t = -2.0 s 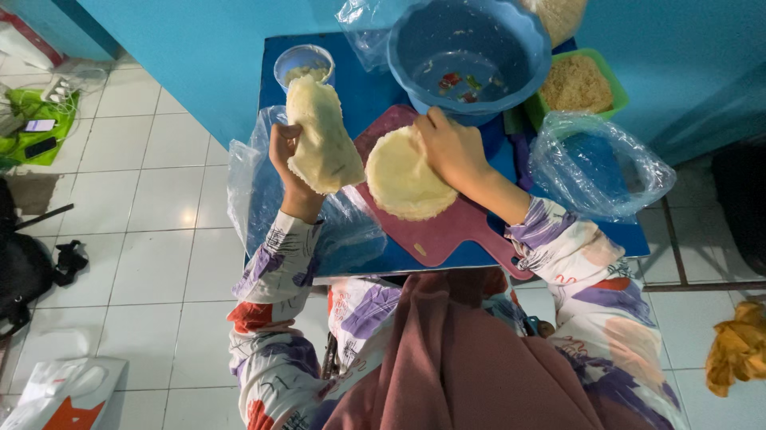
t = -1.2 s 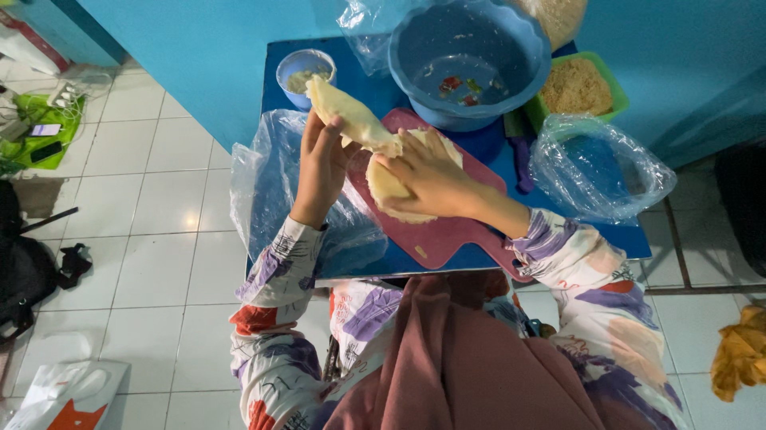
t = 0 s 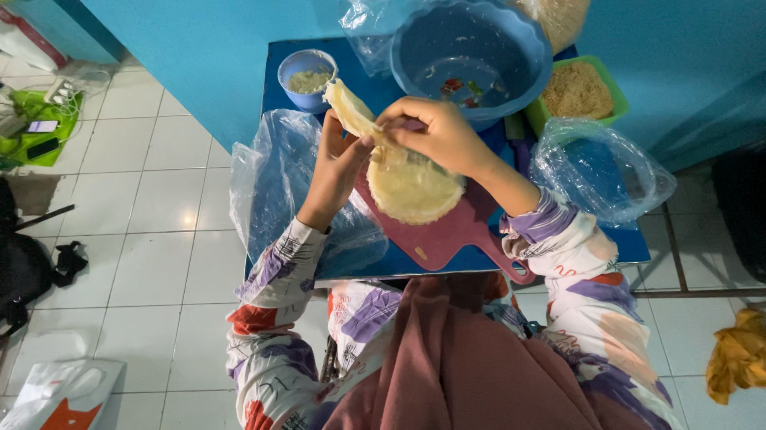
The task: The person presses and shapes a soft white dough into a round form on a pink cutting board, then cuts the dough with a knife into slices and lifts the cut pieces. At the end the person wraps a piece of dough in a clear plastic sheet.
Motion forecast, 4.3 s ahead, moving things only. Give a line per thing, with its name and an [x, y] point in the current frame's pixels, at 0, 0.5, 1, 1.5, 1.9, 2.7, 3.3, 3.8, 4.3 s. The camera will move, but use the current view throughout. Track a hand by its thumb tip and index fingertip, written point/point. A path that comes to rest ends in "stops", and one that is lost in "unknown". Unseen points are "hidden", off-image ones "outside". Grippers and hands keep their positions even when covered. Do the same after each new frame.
bunch of thin pale dough wrappers: [356, 115] [357, 119] [354, 112] [359, 127] [349, 132] [340, 134] [336, 137] [336, 135] [309, 137]
thin round dough wrapper with holes: hidden hidden hidden [401, 92] [413, 96] [412, 125] [422, 121] [443, 101] [470, 72]
left hand: [368, 139]/[358, 116] [364, 144]/[355, 104] [371, 135]/[372, 118] [338, 140]/[348, 105] [316, 138]/[335, 102] [298, 134]/[331, 103] [293, 134]/[324, 102] [287, 132]/[317, 102] [270, 128]/[302, 103]
right hand: [389, 134]/[380, 125] [393, 111]/[401, 109] [376, 130]/[378, 117] [417, 66]/[424, 64] [425, 58]/[432, 61] [399, 116]/[396, 109] [415, 107]/[413, 98] [442, 85]/[443, 75] [463, 59]/[466, 51]

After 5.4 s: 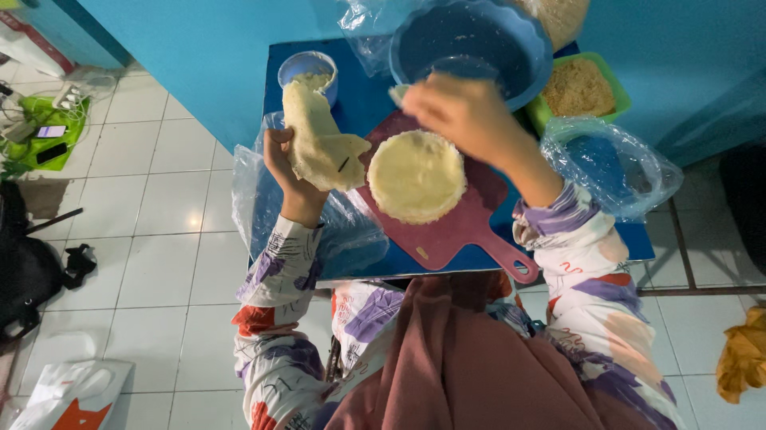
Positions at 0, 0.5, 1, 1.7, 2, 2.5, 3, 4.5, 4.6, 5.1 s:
bunch of thin pale dough wrappers: [320, 140] [319, 140] [327, 138] [340, 136] [340, 135] [340, 137] [341, 137] [340, 150] [342, 150] [346, 152]
thin round dough wrapper with holes: [407, 98] [414, 169] stops
left hand: [285, 129]/[312, 104] [285, 130]/[310, 107] [301, 129]/[322, 111] [315, 131]/[340, 119] [313, 132]/[337, 114] [315, 130]/[339, 114] [314, 131]/[338, 116] [305, 136]/[341, 125] [308, 134]/[345, 125] [317, 136]/[348, 127]
right hand: [415, 113]/[413, 105] [390, 214]/[394, 191] [435, 205]/[434, 192] [368, 175]/[374, 157] [380, 157]/[382, 149] [371, 178]/[366, 163] [375, 176]/[377, 160] [365, 190]/[367, 176] [365, 189]/[366, 178] [363, 189]/[361, 179]

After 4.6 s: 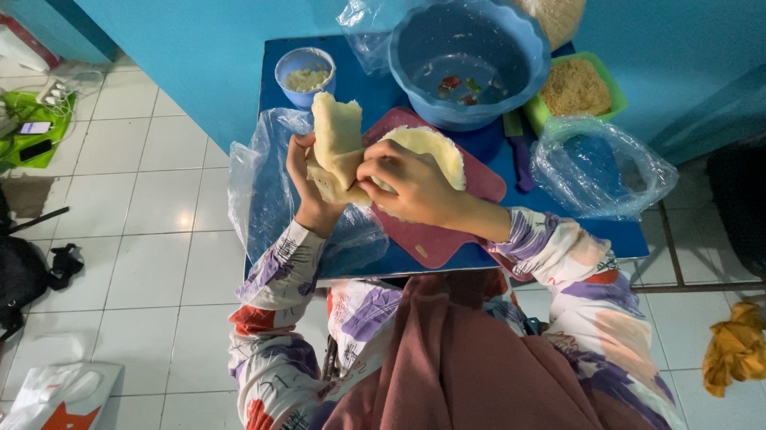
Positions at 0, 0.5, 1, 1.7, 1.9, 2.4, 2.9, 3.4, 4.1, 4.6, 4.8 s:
bunch of thin pale dough wrappers: [337, 148] [342, 150] [343, 149] [343, 150] [341, 150] [342, 150] [350, 149] [408, 167] [426, 124] [404, 128] [404, 130]
left hand: [303, 132]/[340, 122] [312, 134]/[344, 125] [314, 137]/[347, 131] [329, 144]/[336, 131] [309, 134]/[344, 129] [368, 174]/[318, 136] [324, 129]/[355, 118] [397, 141]/[397, 129] [403, 150]/[413, 130] [403, 118]/[410, 111] [404, 119]/[408, 114]
right hand: [361, 187]/[363, 177] [359, 188]/[358, 178] [363, 186]/[363, 177] [365, 186]/[366, 179] [368, 185]/[369, 177] [372, 181]/[376, 172] [498, 107]/[501, 95] [415, 157]/[410, 131] [440, 94]/[439, 71] [425, 124]/[421, 106] [419, 129]/[425, 109]

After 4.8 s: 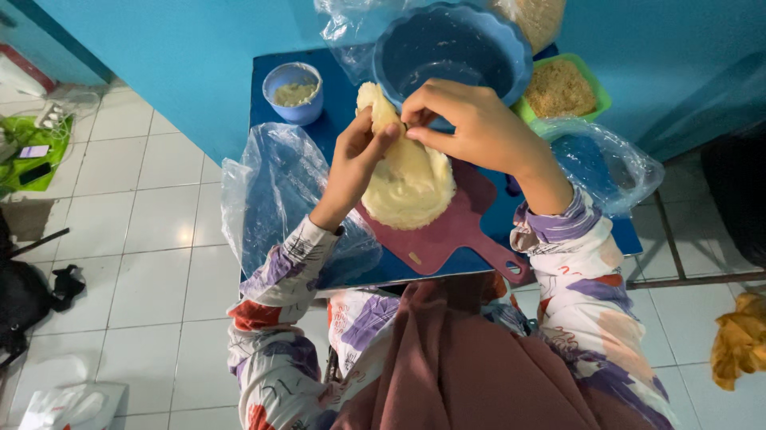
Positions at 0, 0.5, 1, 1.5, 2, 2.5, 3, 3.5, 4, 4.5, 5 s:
bunch of thin pale dough wrappers: [395, 137] [394, 150] stops
left hand: [394, 127]/[399, 121] [391, 139]/[395, 130] [392, 143]/[396, 134] [394, 145]/[398, 135] [394, 145]/[398, 139] [394, 146]/[398, 138] [391, 145]/[396, 134] [390, 146]/[394, 136] [393, 145]/[396, 139] [388, 143]/[391, 133] [388, 145]/[392, 134]
right hand: [410, 136]/[414, 116] [407, 143]/[411, 128] [408, 145]/[413, 133] [411, 144]/[413, 132] [410, 145]/[411, 134] [413, 148]/[415, 138] [411, 148]/[412, 135] [410, 147]/[412, 136] [409, 147]/[411, 135] [412, 148]/[413, 137] [407, 145]/[408, 132]

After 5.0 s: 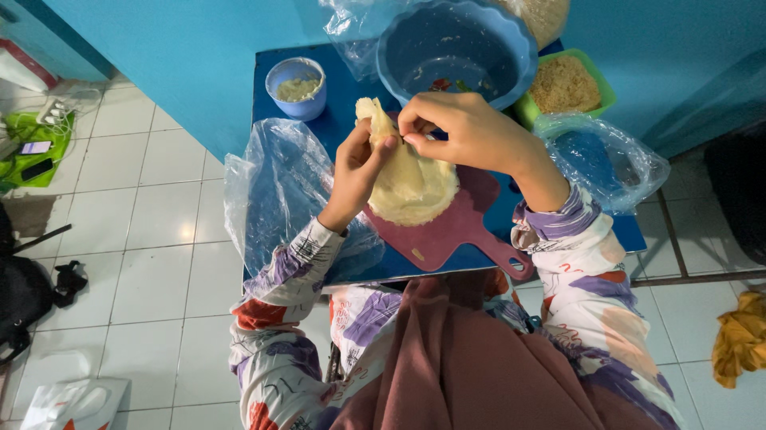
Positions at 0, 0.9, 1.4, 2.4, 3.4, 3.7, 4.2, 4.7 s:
bunch of thin pale dough wrappers: [399, 150] [397, 149] [392, 143] [403, 134] [370, 122] [369, 138] [323, 129] [336, 129]
thin round dough wrapper with dark mark: hidden hidden hidden hidden [392, 109] [425, 87] [441, 99] [409, 174]
left hand: [391, 141]/[394, 130] [394, 140]/[394, 131] [383, 132]/[389, 126] [395, 142]/[394, 123] [385, 144]/[385, 138] [351, 130]/[362, 134] [287, 115]/[302, 91] [303, 110]/[319, 88]
right hand: [410, 142]/[411, 128] [410, 139]/[411, 127] [409, 138]/[411, 125] [458, 98]/[450, 94] [398, 118]/[402, 101] [450, 41]/[441, 43] [453, 76]/[454, 73] [415, 208]/[410, 189]

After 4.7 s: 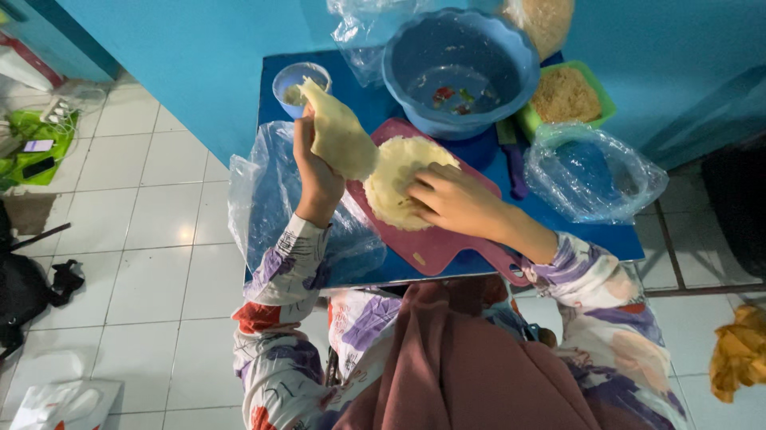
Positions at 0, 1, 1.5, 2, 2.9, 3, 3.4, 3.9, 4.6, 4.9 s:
bunch of thin pale dough wrappers: [339, 134] [343, 134] [360, 130] [378, 122] [379, 115] [376, 110] [387, 137] [377, 125] [315, 130] [320, 129]
thin round pale dough wrapper: hidden hidden hidden hidden hidden hidden [407, 123] [405, 107] [421, 138] [409, 171]
left hand: [307, 115]/[323, 94] [311, 115]/[331, 100] [336, 113]/[352, 107] [382, 131]/[381, 115] [357, 134]/[362, 97] [346, 135]/[352, 97] [378, 139]/[387, 112] [362, 129]/[372, 115] [288, 120]/[312, 108] [293, 118]/[318, 109]
right hand: [416, 214]/[410, 195] [400, 150]/[403, 145] [406, 137]/[400, 118] [396, 124]/[394, 107] [410, 111]/[409, 111] [414, 102]/[415, 104] [407, 114]/[400, 111] [405, 88]/[428, 92] [415, 92]/[413, 102] [394, 181]/[392, 169]

